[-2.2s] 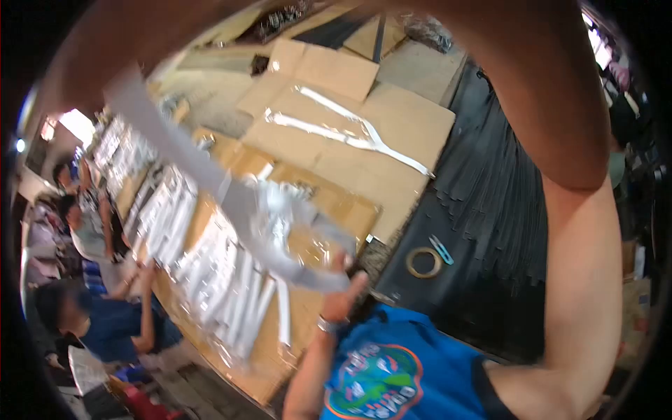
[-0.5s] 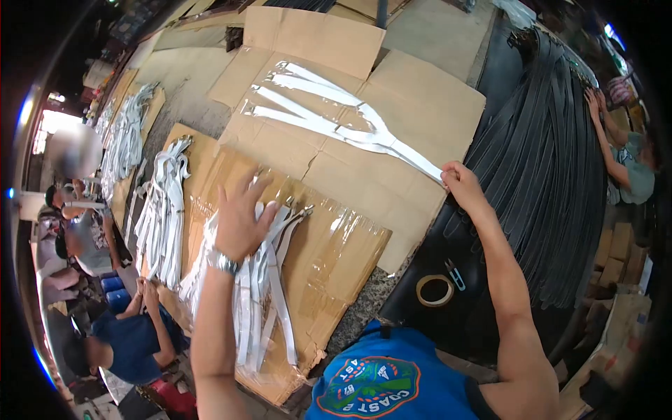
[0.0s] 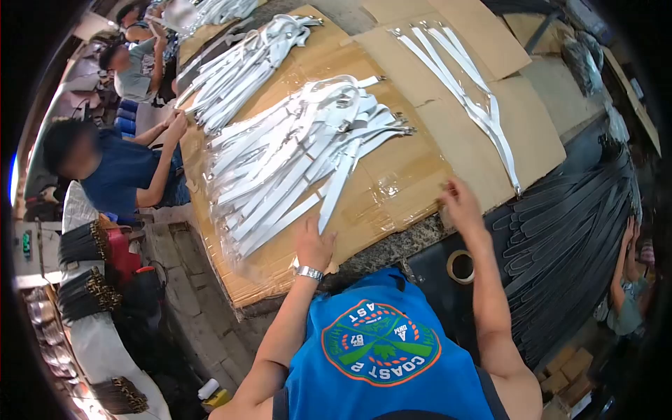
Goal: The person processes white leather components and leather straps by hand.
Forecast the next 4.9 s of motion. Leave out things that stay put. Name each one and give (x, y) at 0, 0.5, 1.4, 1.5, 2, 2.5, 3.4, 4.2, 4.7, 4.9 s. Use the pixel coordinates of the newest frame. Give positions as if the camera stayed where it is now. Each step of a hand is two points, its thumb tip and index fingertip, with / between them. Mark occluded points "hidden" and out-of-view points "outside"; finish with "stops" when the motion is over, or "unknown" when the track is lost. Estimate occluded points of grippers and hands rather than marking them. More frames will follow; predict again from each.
white Y-shaped leather suspenders: hidden (328, 100) (328, 202) (329, 216) (330, 241) (324, 240) (324, 246) (322, 251) (330, 254) (332, 253)
left hand: (334, 236)/(318, 216) (308, 252)/(296, 241) (318, 207)/(322, 203) (320, 220)/(323, 215) (321, 247)/(324, 242) (318, 248)/(318, 240) (323, 251)/(317, 238) (322, 255)/(317, 242) (326, 259)/(321, 246) (326, 258)/(324, 253)
right hand: (445, 194)/(448, 181) (350, 106)/(361, 97) (371, 248)/(383, 235) (366, 260)/(375, 253) (336, 230)/(335, 230) (339, 246)/(340, 249) (334, 244)/(334, 234) (332, 261)/(337, 262) (340, 249)/(339, 251) (340, 251)/(338, 253)

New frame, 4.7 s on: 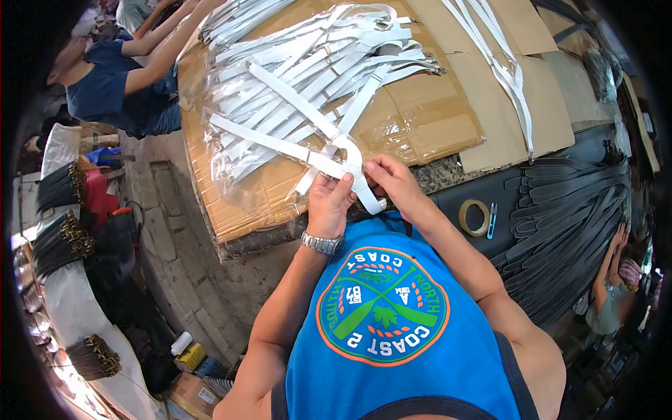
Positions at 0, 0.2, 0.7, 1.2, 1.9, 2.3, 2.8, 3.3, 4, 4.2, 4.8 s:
white Y-shaped leather suspenders: (353, 170) (355, 169) (353, 167) (353, 165) (348, 179) (347, 185) (349, 183) (342, 191) (342, 194) (340, 193) (334, 193)
left hand: (348, 175)/(342, 161) (348, 174)/(345, 170) (347, 175)/(345, 179) (335, 175)/(338, 169) (345, 184)/(350, 178) (344, 190)/(345, 188) (346, 189)/(348, 187) (351, 198)/(350, 194) (356, 206)/(354, 205) (357, 210)/(355, 209) (345, 207)/(339, 194)
right hand: (367, 164)/(362, 169) (365, 168)/(361, 171) (360, 164)/(358, 167) (363, 162)/(364, 167) (355, 182)/(357, 186) (367, 194)/(369, 188) (370, 202)/(360, 191) (362, 199)/(355, 191) (361, 199)/(357, 194) (356, 201)/(353, 198) (353, 207)/(351, 202)

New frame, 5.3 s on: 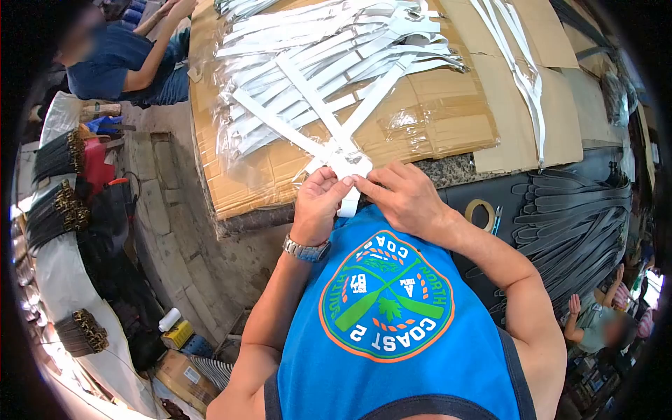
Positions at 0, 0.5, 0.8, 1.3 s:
white Y-shaped leather suspenders: (352, 174) (367, 165) (365, 156) (377, 156)
left hand: (349, 178)/(346, 170) (362, 171)/(359, 163) (365, 166)/(367, 167) (367, 163)/(372, 168)
right hand: (378, 197)/(362, 182) (378, 179)/(377, 182) (374, 170)/(374, 173) (392, 177)/(391, 177)

